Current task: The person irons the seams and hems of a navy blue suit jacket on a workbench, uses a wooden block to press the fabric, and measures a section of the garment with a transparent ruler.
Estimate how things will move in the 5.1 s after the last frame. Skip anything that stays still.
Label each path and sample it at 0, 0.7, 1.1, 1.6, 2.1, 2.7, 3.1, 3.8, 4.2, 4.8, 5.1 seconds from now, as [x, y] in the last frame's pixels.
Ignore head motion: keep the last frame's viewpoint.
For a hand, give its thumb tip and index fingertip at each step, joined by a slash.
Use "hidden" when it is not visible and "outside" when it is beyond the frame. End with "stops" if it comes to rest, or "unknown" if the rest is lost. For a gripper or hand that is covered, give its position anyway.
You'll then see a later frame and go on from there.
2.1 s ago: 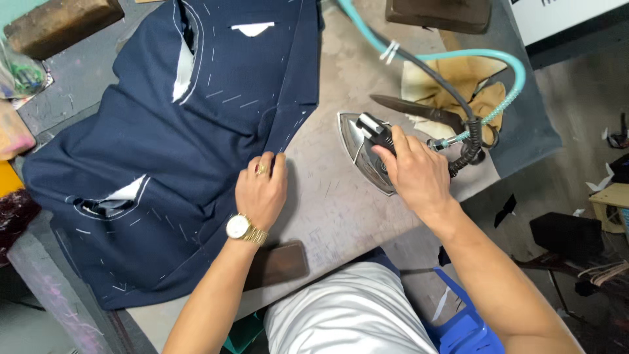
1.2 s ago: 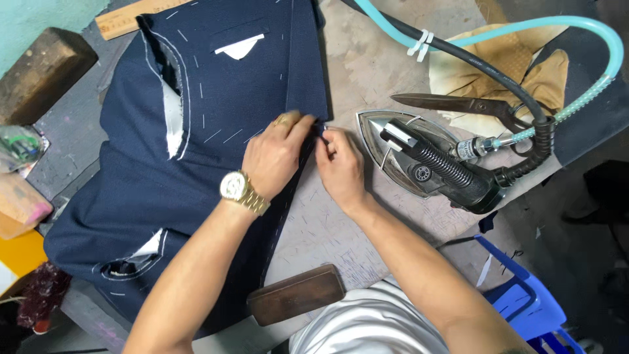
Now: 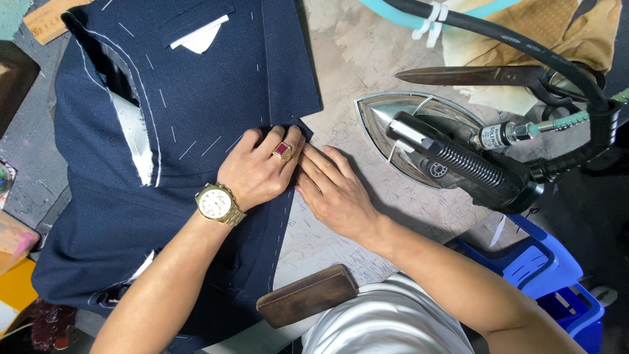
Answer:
navy blue suit jacket: [182, 167] [180, 167] [180, 168] [178, 167] [178, 167] [176, 167] [175, 169] [169, 187] [164, 183] [160, 191] [173, 220]
steam iron: [442, 149] [442, 149] [442, 149] [442, 149] [442, 149] [442, 149] [442, 149] [442, 149] [392, 156] [343, 150] [340, 161]
left hand: [298, 151]/[298, 146] [296, 151]/[298, 145] [294, 151]/[298, 145] [293, 150]/[297, 144] [292, 152]/[294, 147] [293, 151]/[293, 147] [286, 158]/[291, 149] [278, 162]/[292, 143] [282, 163]/[289, 151] [280, 169]/[287, 160] [292, 252]/[299, 240]
right hand: [295, 182]/[298, 175] [295, 179]/[300, 174] [295, 178]/[301, 174] [297, 168]/[302, 160] [297, 153]/[301, 152] [296, 166]/[303, 167] [296, 167]/[304, 165] [476, 202]/[461, 190] [378, 177]/[395, 145] [319, 165]/[352, 155] [308, 174]/[347, 163]

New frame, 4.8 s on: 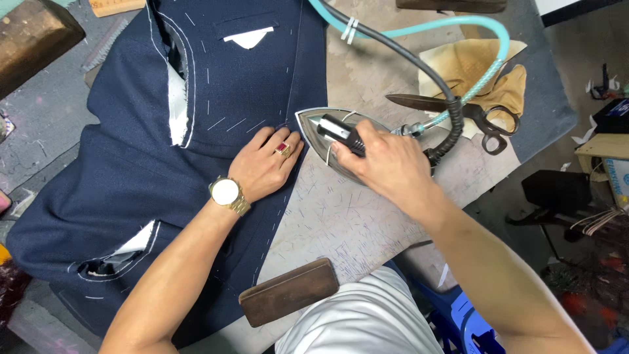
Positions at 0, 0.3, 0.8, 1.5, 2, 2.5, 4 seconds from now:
navy blue suit jacket: [177, 162] [186, 190] [186, 190] [186, 190] [201, 167] [196, 170] [216, 160]
steam iron: [349, 143] [347, 150] [343, 158] [347, 154] [342, 162] [340, 164] [346, 162]
dark wooden pressing block: [289, 292] [289, 292] [290, 290] [330, 258] stops
left hand: [296, 152]/[302, 147] [299, 224]/[306, 214] [316, 310]/[317, 286] [263, 305]/[267, 295] outside [220, 280]/[218, 265] [208, 296]/[207, 292]
right hand: [337, 144]/[360, 142] [330, 147]/[355, 148] [327, 148]/[353, 147] [325, 139]/[351, 145] [321, 142]/[349, 162] [317, 145]/[346, 161] [325, 140]/[345, 152]

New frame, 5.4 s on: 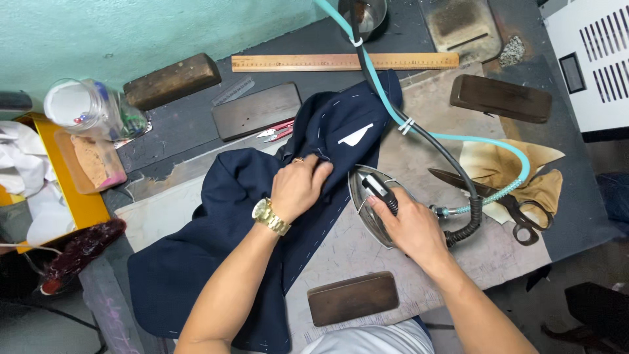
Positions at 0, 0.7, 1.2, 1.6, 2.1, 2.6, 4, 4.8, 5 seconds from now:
navy blue suit jacket: [265, 211] [266, 215] [257, 218] [258, 206] [265, 201] [239, 232] [286, 204] [275, 196] [275, 196]
steam iron: [383, 205] [378, 206] [387, 211] [378, 207] [378, 216] [384, 208] [415, 206] stops
stained yellow pressing cloth: [511, 182] [511, 182] [511, 182] [511, 182] [511, 182] [511, 182] [511, 182] [511, 182] [553, 188]
left hand: [322, 166]/[315, 161] [307, 123]/[293, 95] [318, 159]/[325, 132] [200, 165]/[175, 153] [233, 281]/[235, 288] [151, 325]/[154, 314] [144, 291]/[150, 279] [154, 352]/[134, 348] [351, 308]/[355, 306]
right hand: [373, 197]/[384, 197] [374, 198]/[387, 203] [373, 198]/[386, 201] [376, 193]/[390, 203] [368, 191]/[383, 205] [373, 182]/[389, 194] [289, 243]/[295, 220] [617, 232]/[626, 224] [549, 179]/[570, 164]

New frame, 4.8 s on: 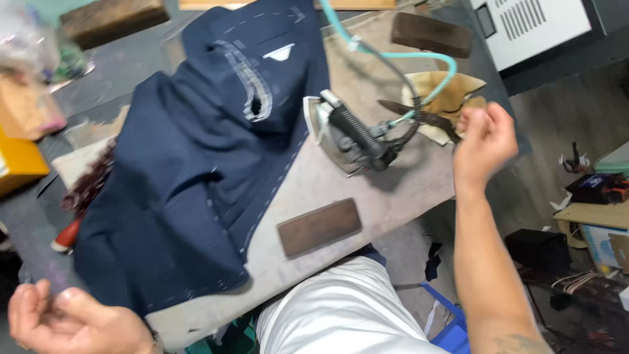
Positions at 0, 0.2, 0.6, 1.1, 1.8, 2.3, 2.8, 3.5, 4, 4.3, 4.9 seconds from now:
navy blue suit jacket: [197, 162] [197, 162] [197, 162] [197, 162] [197, 162] [170, 179] [174, 174] [170, 175] [165, 177] [170, 186] [171, 188]
steam iron: [344, 133] [344, 133] [344, 133] [344, 133] [344, 133] [309, 142] [313, 142] [379, 150] stops
dark wooden pressing block: [319, 227] [319, 227] [319, 227] [319, 227] [319, 227] [319, 227] [319, 227] [304, 230] [295, 136] [295, 135] [300, 155]
stained yellow pressing cloth: [444, 100] [439, 112] [476, 101] [406, 168] [437, 165] stops
large tailor's scissors: [430, 119] [430, 119] [430, 119] [389, 109] [396, 106] stops
thin metal rod: hidden hidden [443, 90] [420, 113] [360, 174] [261, 141] [264, 129] [262, 127] [258, 144] [265, 238] outside
left hand: [62, 297]/[34, 294] [275, 211]/[278, 208] [421, 182]/[434, 171] [433, 182]/[440, 165] [343, 203]/[345, 187] [260, 167]/[260, 157] [262, 165]/[266, 150] [260, 164]/[266, 149] [261, 182]/[262, 166] [274, 250]/[279, 243] [199, 323]/[200, 326]
right hand: [479, 113]/[485, 106] [441, 104]/[453, 88] [515, 90]/[512, 106] [407, 107]/[405, 97] [359, 170]/[359, 159] [301, 135]/[307, 115] [309, 138]/[311, 120] [307, 245]/[298, 226] [281, 158]/[300, 135] [281, 162]/[298, 136] [275, 220]/[274, 213]

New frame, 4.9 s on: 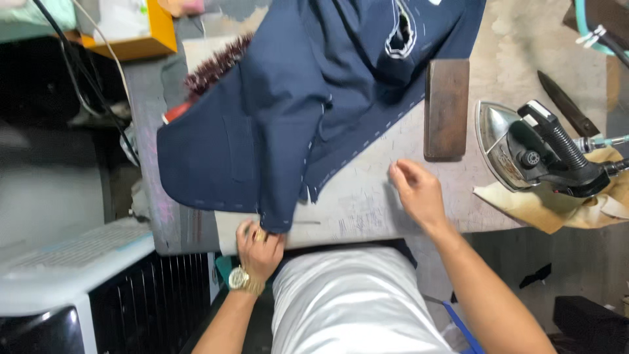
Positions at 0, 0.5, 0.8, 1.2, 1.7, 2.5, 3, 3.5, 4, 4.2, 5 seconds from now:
navy blue suit jacket: [305, 98] [303, 109] [300, 112] [294, 112] [285, 119] [283, 122] [281, 123] [282, 121] [281, 121] [281, 120] [297, 98]
steam iron: [541, 149] [532, 152] stops
left hand: [279, 227]/[279, 230] [237, 199]/[210, 188] [231, 190]/[216, 169] [211, 210]/[201, 168] [302, 202]/[307, 189] [302, 201]/[301, 188] [296, 192]/[298, 188] [297, 192]/[299, 189] [304, 192]/[312, 187] [305, 191]/[313, 186] [315, 185]/[317, 185]
right hand: [389, 171]/[391, 163] [544, 187]/[577, 165] [487, 178]/[507, 175] [354, 172]/[371, 164] [323, 188]/[340, 175] [311, 191]/[304, 184] [312, 190]/[305, 184] [312, 183]/[316, 169] [317, 177]/[323, 164] [322, 181]/[323, 176] [418, 135]/[440, 123]

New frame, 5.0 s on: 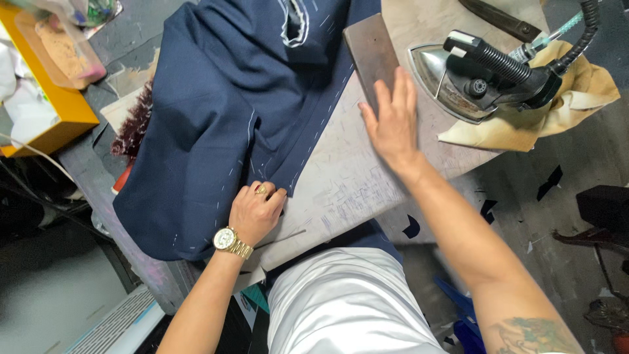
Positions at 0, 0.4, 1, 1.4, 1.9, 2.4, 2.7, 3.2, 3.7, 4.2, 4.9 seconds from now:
navy blue suit jacket: [231, 118] [240, 116] [231, 121] [230, 130] [226, 134] [224, 140] [224, 142] [223, 142] [223, 143] [222, 143] [223, 137]
dark wooden pressing block: [375, 64] [381, 119] [400, 141] stops
left hand: [281, 196]/[282, 195] [281, 194]/[285, 194] [276, 194]/[284, 193] [280, 184]/[290, 178] [273, 194]/[283, 180] [272, 202]/[270, 197] [282, 199]/[279, 195] [284, 190]/[282, 186] [285, 188]/[283, 185] [283, 187]/[283, 182] [273, 194]/[284, 187]
right hand: [358, 108]/[373, 87] [380, 148]/[391, 130] [273, 230]/[278, 211] [261, 226]/[272, 210] [277, 221]/[280, 214] [285, 202]/[281, 193] [286, 196]/[283, 181] [287, 195]/[289, 173] [263, 223]/[269, 213] stops

